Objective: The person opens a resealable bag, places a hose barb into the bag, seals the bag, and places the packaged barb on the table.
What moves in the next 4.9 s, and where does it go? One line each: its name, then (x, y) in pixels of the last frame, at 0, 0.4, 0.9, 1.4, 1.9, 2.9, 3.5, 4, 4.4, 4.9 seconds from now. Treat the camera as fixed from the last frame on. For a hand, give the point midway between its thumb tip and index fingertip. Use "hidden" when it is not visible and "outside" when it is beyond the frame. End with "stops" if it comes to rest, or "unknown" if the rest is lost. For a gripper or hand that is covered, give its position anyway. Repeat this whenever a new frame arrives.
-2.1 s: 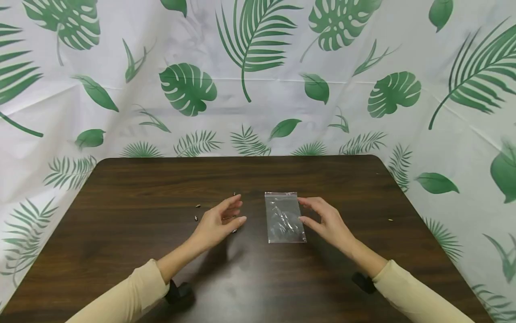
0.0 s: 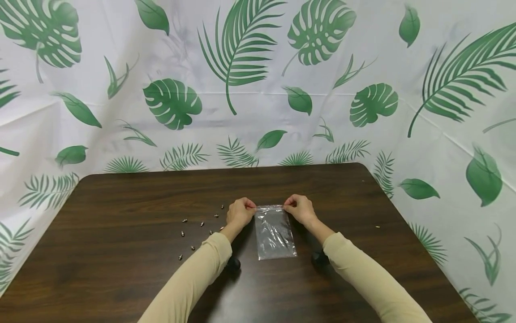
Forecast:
clear resealable plastic bag: (274, 231) (272, 234) (266, 234) (265, 236) (263, 236) (267, 232) stops
left hand: (258, 209) (257, 208) (257, 205) (259, 204) (266, 202) (275, 209) (279, 212) stops
right hand: (288, 206) (288, 207) (288, 209) (286, 211) (280, 212) (284, 217) (283, 218) stops

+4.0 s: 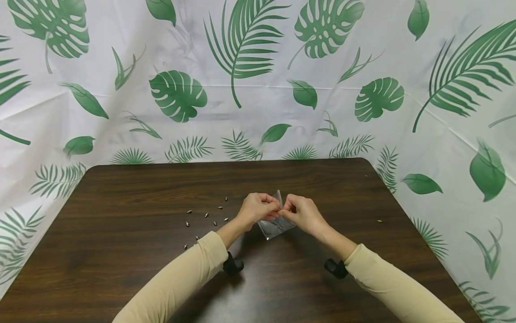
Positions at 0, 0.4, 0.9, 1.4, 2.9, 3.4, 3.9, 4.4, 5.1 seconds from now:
clear resealable plastic bag: (275, 223) (273, 223) (272, 221) (274, 220) (265, 212) (267, 217) (266, 217) (268, 217) (270, 208)

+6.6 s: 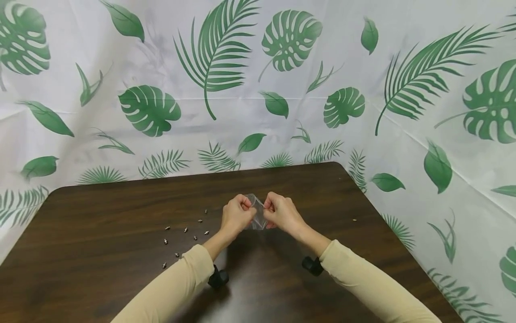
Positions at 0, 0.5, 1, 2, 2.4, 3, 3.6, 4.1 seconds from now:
left hand: (253, 209) (251, 209) (253, 210) (251, 211) (251, 211) (249, 211) (230, 207) (186, 216)
right hand: (270, 211) (276, 208) (270, 212) (266, 204) (258, 210) stops

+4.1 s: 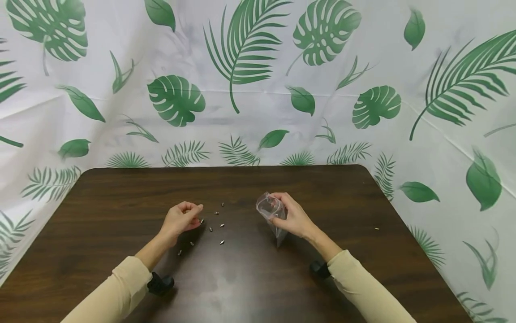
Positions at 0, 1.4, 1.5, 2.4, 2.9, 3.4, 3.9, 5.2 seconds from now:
small metal hose barb: hidden (186, 216) (186, 215) (224, 201) (267, 206) hidden hidden hidden
left hand: (204, 208) (188, 216) (188, 216) (225, 204) (267, 207) (248, 200) (197, 215) (186, 229)

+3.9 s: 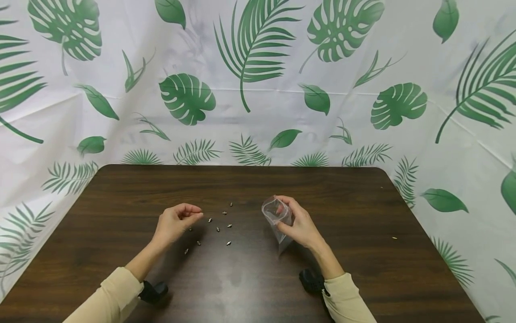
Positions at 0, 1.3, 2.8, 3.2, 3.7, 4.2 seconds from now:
small metal hose barb: (190, 229) (191, 227) (272, 211) hidden hidden hidden
left hand: (203, 214) (193, 228) (272, 211) (257, 211) (206, 231) (189, 247)

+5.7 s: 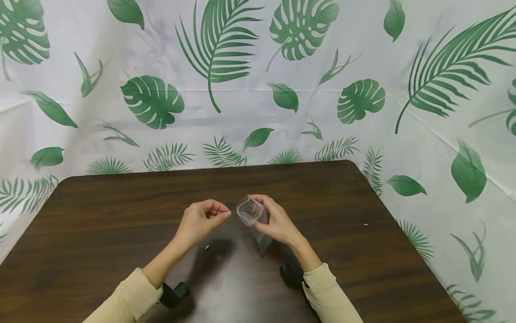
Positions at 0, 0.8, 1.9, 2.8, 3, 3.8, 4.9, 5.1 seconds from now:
small metal hose barb: hidden hidden (175, 248) (177, 248) (177, 248) (237, 208) hidden hidden
left hand: (230, 214) (225, 213) (178, 249) (178, 250) (179, 249) (239, 210) (195, 215) (189, 219)

